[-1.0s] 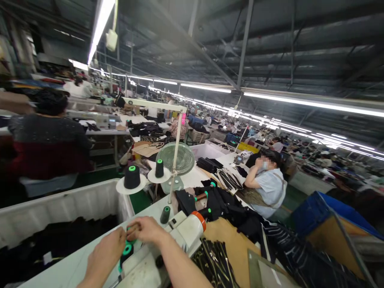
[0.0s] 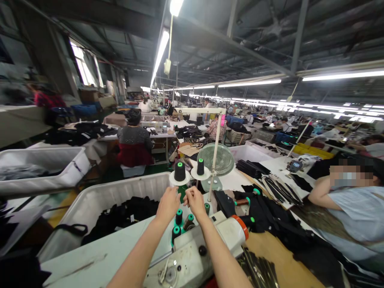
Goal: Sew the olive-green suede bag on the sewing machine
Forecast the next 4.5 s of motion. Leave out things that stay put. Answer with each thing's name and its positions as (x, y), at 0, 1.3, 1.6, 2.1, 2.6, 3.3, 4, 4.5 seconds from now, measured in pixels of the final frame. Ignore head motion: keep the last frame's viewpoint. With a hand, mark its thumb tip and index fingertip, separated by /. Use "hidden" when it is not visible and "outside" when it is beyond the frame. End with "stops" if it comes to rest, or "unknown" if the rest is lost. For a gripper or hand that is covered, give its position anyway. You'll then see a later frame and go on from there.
pink thread snips: hidden (214, 254) (214, 254) (218, 255) hidden hidden (198, 189) (228, 233)
left hand: (182, 193)/(180, 189) (175, 205)/(172, 216) (172, 205)/(168, 217) (180, 201)/(179, 211) (184, 191)/(182, 201) (184, 174)/(183, 175) (184, 166)/(179, 172) (187, 172)/(181, 178)
right hand: (185, 190)/(186, 195) (185, 221)/(186, 217) (187, 217)/(188, 213) (219, 239)/(227, 255) unknown

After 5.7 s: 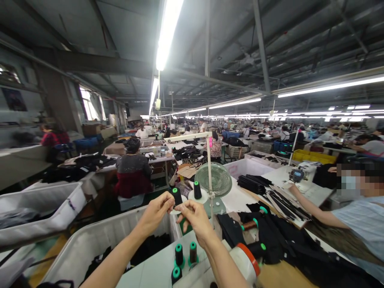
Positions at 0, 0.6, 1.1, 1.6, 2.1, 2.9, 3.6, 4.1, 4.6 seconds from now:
left hand: (174, 198)/(171, 208) (179, 195)/(176, 204) (182, 199)/(183, 202) (184, 196)/(185, 198) (185, 186)/(182, 196) (182, 186)/(181, 193) (178, 183)/(180, 193) (177, 185)/(179, 197) (178, 182)/(182, 187)
right hand: (178, 204)/(177, 211) (177, 204)/(177, 210) (186, 201)/(189, 205) (190, 201)/(193, 205) (187, 192)/(180, 192) (186, 179)/(182, 180) (181, 183)/(179, 183) (179, 184)/(177, 186) (189, 176)/(186, 179)

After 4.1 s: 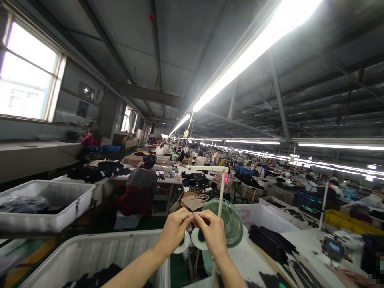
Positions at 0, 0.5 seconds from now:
left hand: (194, 215)/(192, 229) (194, 212)/(195, 220)
right hand: (195, 215)/(192, 217) (205, 209)/(202, 212)

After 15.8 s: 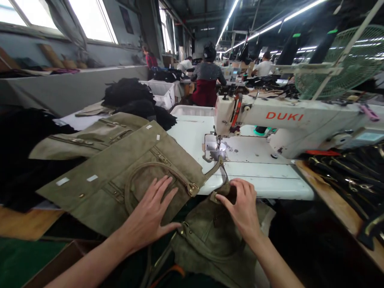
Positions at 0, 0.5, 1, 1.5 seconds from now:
olive-green suede bag: (159, 192) (167, 181) (179, 173) (193, 164)
left hand: (178, 221)/(177, 190) (183, 174)/(182, 160) (196, 165)/(201, 152) (215, 162)/(213, 156)
right hand: (219, 191)/(229, 184) (230, 155)/(238, 157) (225, 164)/(232, 174) (247, 155)/(247, 160)

